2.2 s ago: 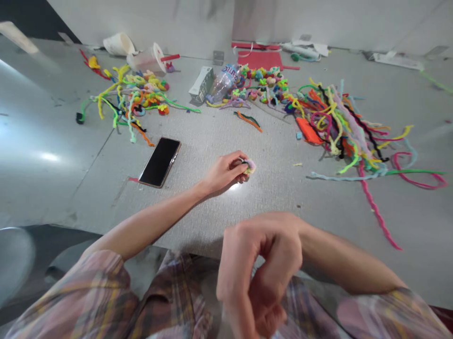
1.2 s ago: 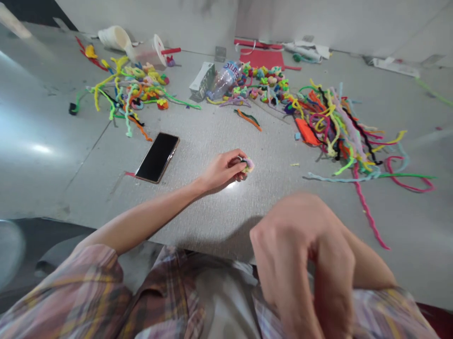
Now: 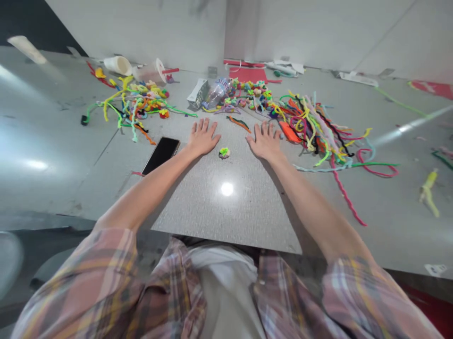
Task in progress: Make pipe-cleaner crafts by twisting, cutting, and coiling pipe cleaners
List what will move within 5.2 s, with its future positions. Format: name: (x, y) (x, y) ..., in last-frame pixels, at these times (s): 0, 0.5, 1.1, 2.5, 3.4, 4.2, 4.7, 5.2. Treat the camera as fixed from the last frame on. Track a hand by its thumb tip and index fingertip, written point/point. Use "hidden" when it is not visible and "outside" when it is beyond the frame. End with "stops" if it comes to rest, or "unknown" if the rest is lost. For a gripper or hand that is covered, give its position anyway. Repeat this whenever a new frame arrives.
multicolored pipe-cleaner coil: (224, 153) (224, 153) (224, 153) (224, 153) (224, 152) (205, 138) stops
pink twisted pipe cleaner: (345, 193) (345, 193) (345, 193) (345, 193) (345, 193) (345, 193) (345, 193) (333, 189)
clear plastic bottle: (218, 92) (218, 92) (225, 85) (222, 91) stops
left hand: (220, 136)/(216, 123) (223, 124)/(219, 103) (230, 95)/(223, 86) (214, 149)/(208, 149) (218, 171)/(228, 161) (213, 157)/(212, 144) stops
right hand: (248, 134)/(257, 125) (248, 122)/(259, 109) (250, 105)/(261, 92) (256, 134)/(261, 139) (272, 154)/(275, 161) (280, 147)/(280, 150) unknown

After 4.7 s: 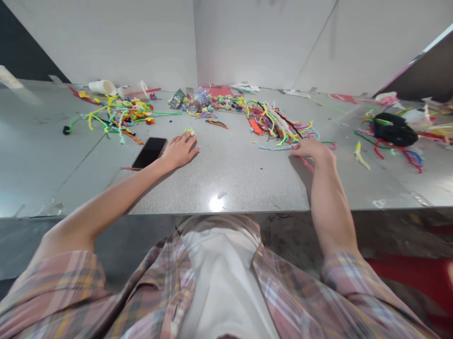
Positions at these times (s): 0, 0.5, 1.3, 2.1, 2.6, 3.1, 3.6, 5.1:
pink twisted pipe cleaner: (307, 163) (298, 162) (265, 101) (232, 141) (230, 155) (229, 155) (229, 155) (226, 147)
light blue twisted pipe cleaner: (277, 148) (277, 148) (273, 97) (221, 131) (221, 139) (221, 142) (223, 145) (205, 146)
left hand: (199, 148)/(198, 141) (199, 149)/(199, 140) (204, 151)/(209, 141) (214, 150)/(217, 147) (215, 152)/(218, 150) unknown

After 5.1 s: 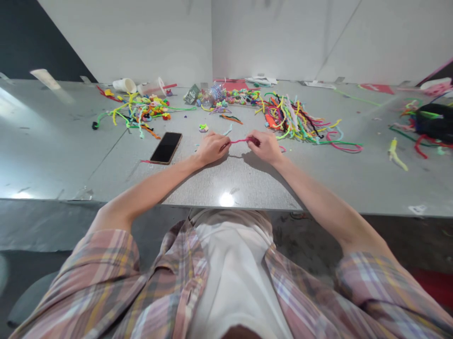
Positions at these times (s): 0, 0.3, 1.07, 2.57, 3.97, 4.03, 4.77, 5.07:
pink twisted pipe cleaner: (241, 140) (237, 133) (240, 137) (236, 144) (236, 148) stops
left hand: (230, 144)/(228, 148) (224, 136)/(223, 143) unknown
right hand: (248, 142)/(247, 143) (247, 140)/(247, 142) (245, 134)/(246, 139) unknown

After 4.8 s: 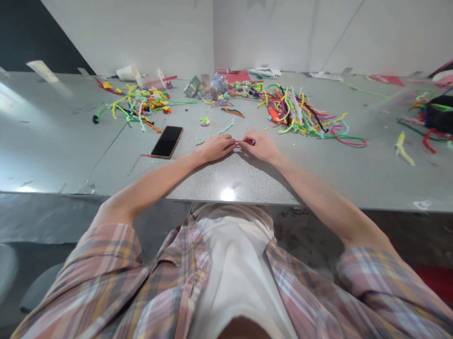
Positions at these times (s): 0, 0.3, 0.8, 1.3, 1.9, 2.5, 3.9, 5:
pink twisted pipe cleaner: (237, 142) (237, 143) (237, 142) (237, 143) (239, 133) (239, 133) (238, 134) (237, 140)
left hand: (236, 145)/(232, 148) (236, 146)/(233, 148) (234, 147)/(234, 148) (236, 146)/(234, 149) (230, 135)/(230, 137) (227, 134)/(229, 132) (227, 136)/(226, 139) (227, 135)/(226, 136)
right hand: (236, 141)/(244, 149) (236, 142)/(243, 147) (236, 144)/(237, 144) (237, 144)/(240, 150) (245, 136)/(252, 144) (245, 133)/(252, 142) (248, 134)/(253, 143) (249, 141)/(256, 148)

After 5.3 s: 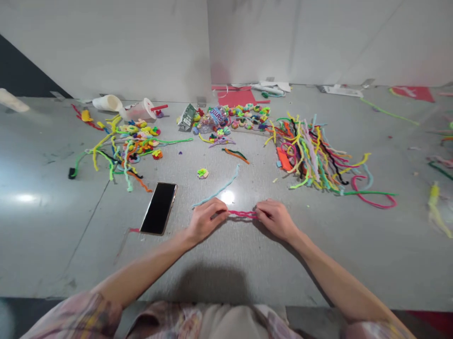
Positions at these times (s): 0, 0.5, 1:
pink twisted pipe cleaner: (241, 214) (239, 214) (231, 216)
left hand: (228, 213)/(228, 213) (225, 207)/(225, 211) (217, 199)/(218, 200)
right hand: (256, 210)/(265, 220) (255, 213)/(265, 222) (244, 226)/(254, 235)

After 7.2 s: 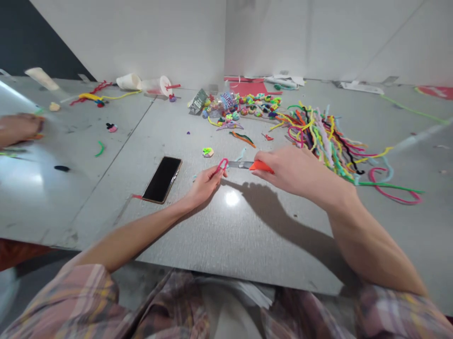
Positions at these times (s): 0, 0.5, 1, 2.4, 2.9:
pink twisted pipe cleaner: (222, 166) (222, 166) (226, 171) (226, 176) (225, 171)
orange utility knife: (258, 167) (256, 172) (248, 172) (234, 177) (241, 168)
left hand: (224, 169)/(226, 178) (223, 170)/(225, 180) (226, 176)/(225, 186) (230, 185)/(227, 191) (223, 176)/(222, 184)
right hand: (255, 168)/(262, 166) (255, 173)/(260, 171) (248, 173)/(252, 171) (234, 177)/(237, 177) (237, 170)/(243, 170)

